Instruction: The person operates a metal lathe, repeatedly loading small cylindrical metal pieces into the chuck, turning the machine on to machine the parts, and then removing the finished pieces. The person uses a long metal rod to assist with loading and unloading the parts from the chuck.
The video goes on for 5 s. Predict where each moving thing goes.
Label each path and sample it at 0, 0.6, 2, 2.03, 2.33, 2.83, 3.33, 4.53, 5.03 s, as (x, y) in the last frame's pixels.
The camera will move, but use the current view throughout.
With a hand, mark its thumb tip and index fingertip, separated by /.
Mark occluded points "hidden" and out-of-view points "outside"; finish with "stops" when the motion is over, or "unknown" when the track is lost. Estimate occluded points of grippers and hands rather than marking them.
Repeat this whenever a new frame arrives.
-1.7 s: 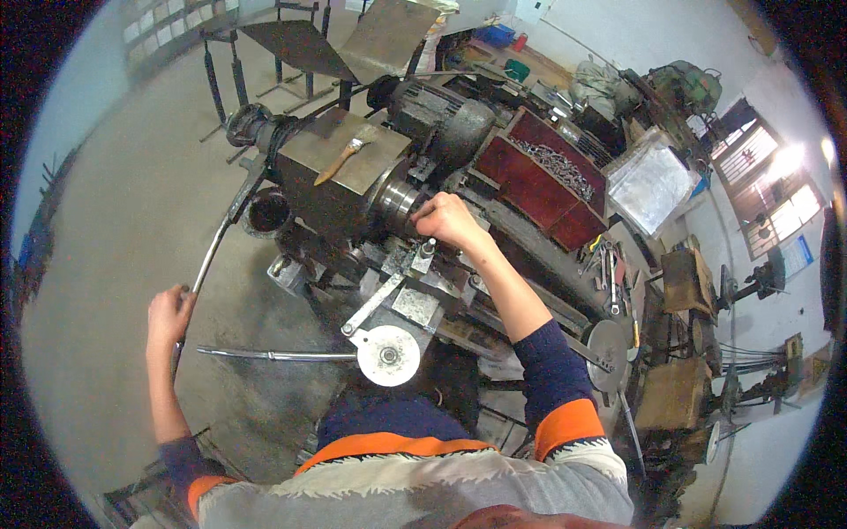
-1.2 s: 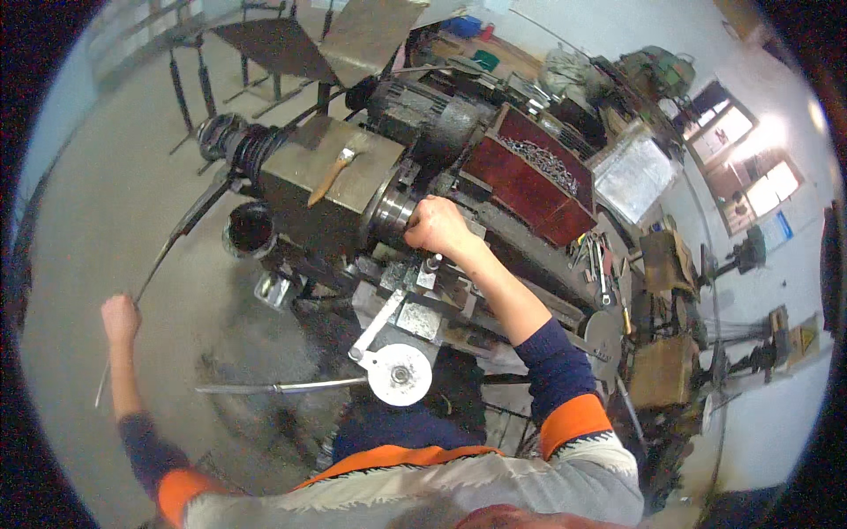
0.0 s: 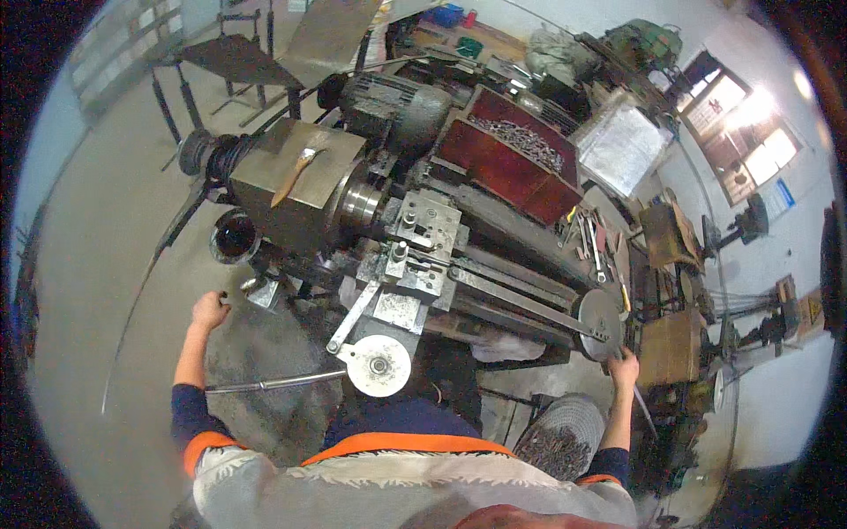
chrome lever with white disc: (271, 385) (267, 376) (288, 311) stops
steel lever with dark disc: (639, 398) (618, 389) (613, 387) (611, 388) (607, 395) (623, 377) (633, 386) stops
lathe tool carriage: (417, 254) (415, 254) (418, 236) (418, 236) (418, 233) (416, 236) stops
left hand: (225, 310)/(220, 299) (182, 342)/(184, 341) (229, 242)/(223, 236) (233, 237)/(226, 231) (233, 236)/(229, 232) (228, 243)/(222, 239) (216, 259)/(212, 254) (256, 297)/(251, 294) (138, 265)/(132, 260)
right hand: (612, 360)/(620, 346) (609, 393)/(615, 391) (610, 390)/(615, 395) (607, 391)/(613, 397) (599, 401)/(605, 406) (618, 378)/(626, 379) (593, 395)/(608, 385) (580, 347)/(582, 333) (391, 223)/(387, 209)

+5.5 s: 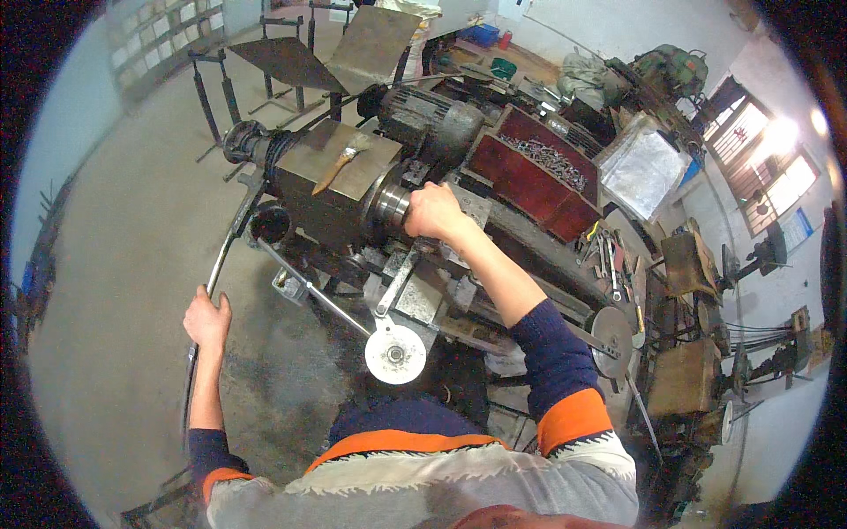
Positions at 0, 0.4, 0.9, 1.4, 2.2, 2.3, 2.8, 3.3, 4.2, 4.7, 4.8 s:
long curved metal lever rod: (214, 275) (222, 255) stops
small cylindrical metal piece: hidden (446, 275) (478, 292) (486, 288) hidden hidden hidden hidden hidden hidden hidden
small cylindrical metal piece: hidden hidden hidden hidden hidden hidden hidden hidden (557, 386) (473, 314) (463, 312)
left hand: (223, 294)/(206, 297) (333, 266)/(335, 255) (470, 298)/(481, 284) (432, 295)/(438, 284) (349, 274)/(349, 266) (350, 272)/(349, 261) (345, 266)/(342, 255) (335, 260)/(333, 249) (408, 262)/(404, 249) (474, 317)/(452, 319) (463, 315)/(445, 315)
right hand: (417, 225)/(421, 214) (460, 319)/(447, 288) (492, 329)/(474, 307) (503, 317)/(488, 301) (530, 363)/(536, 348) (538, 396)/(544, 383) (525, 435)/(532, 428) (556, 455)/(569, 455) (546, 408)/(556, 385) (482, 353)/(472, 323) (477, 344)/(464, 322)

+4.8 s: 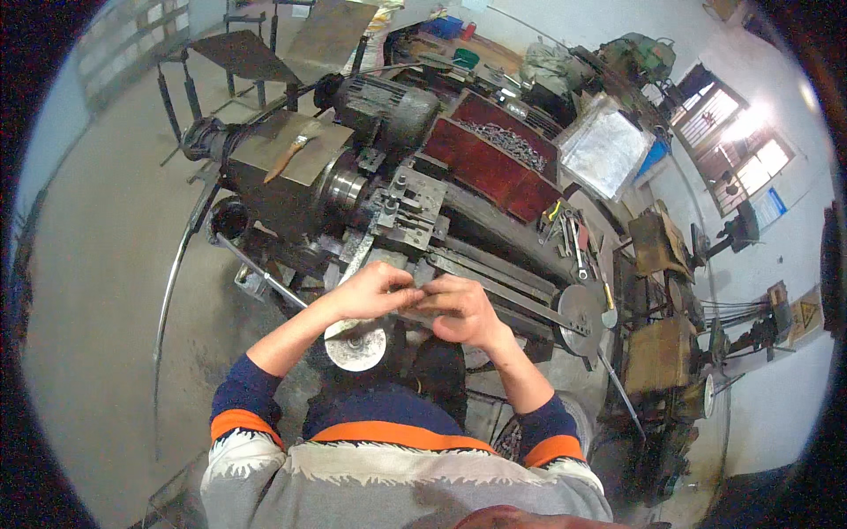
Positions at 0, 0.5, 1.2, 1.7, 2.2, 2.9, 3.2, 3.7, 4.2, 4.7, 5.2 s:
long curved metal lever rod: (176, 264) (176, 264) (159, 286) (127, 253) (143, 251) stops
chrome lever with white disc: (269, 279) (269, 279) (269, 279) (269, 279) (269, 279) (271, 284) (272, 283) (274, 284) (268, 287) (248, 340) (249, 329)
steel lever with dark disc: (622, 393) (622, 393) (622, 393) (622, 393) (622, 393) (604, 382) (592, 395) (589, 397) (608, 384) (593, 397) (589, 396)
small cylindrical metal piece: (420, 292) (374, 205) (375, 205) (372, 200) hidden hidden hidden hidden hidden hidden hidden
left hand: (419, 295)/(401, 297) (235, 237)/(233, 225) (149, 325)/(145, 318) (126, 261)/(124, 251) (242, 273)/(245, 268) (225, 226)/(219, 231) (228, 229)/(221, 226) (228, 229)/(222, 225) (219, 242)/(217, 236) (184, 329)/(177, 326) (185, 314)/(179, 309)
right hand: (436, 325)/(420, 303) (387, 219)/(378, 208) (383, 215)/(380, 205) (383, 215)/(376, 201) (551, 306)/(552, 287) (601, 390)/(606, 386) (586, 405)/(591, 406) (583, 405)/(589, 406) (603, 386)/(610, 389) (589, 405)/(595, 409) (584, 405)/(591, 411)

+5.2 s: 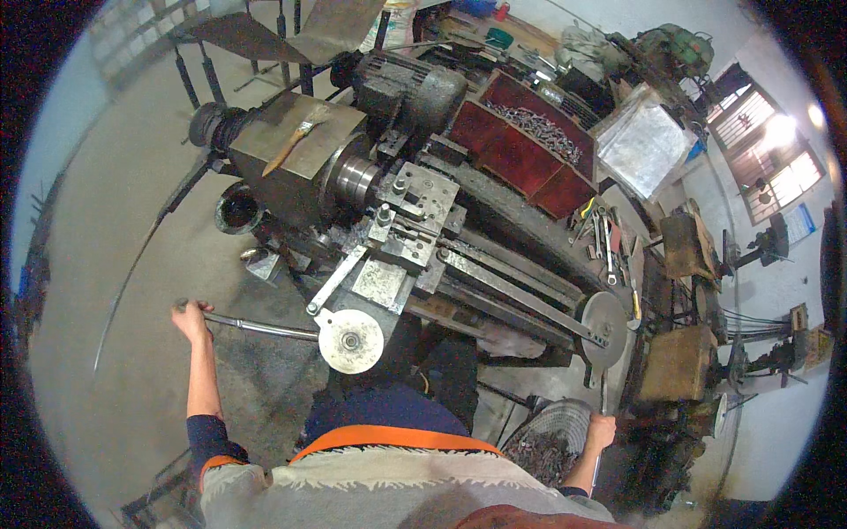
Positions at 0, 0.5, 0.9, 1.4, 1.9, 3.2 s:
long curved metal lever rod: (143, 250) (143, 250) (143, 250) (143, 250) (149, 229) (151, 309)
chrome lever with white disc: (249, 325) (249, 342) stops
steel lever with dark disc: (602, 410) (632, 389) (636, 402) (636, 402) (636, 402) hidden
left hand: (192, 301)/(187, 296) (181, 318)/(182, 321) (247, 262)/(239, 257) (258, 265)/(251, 260) (159, 218)/(155, 209) (180, 303)/(170, 308)
right hand: (597, 416)/(603, 422) (628, 389)/(635, 391) (584, 404)/(602, 394) (593, 383)/(600, 373) (425, 194)/(421, 172) (392, 182)/(399, 173)

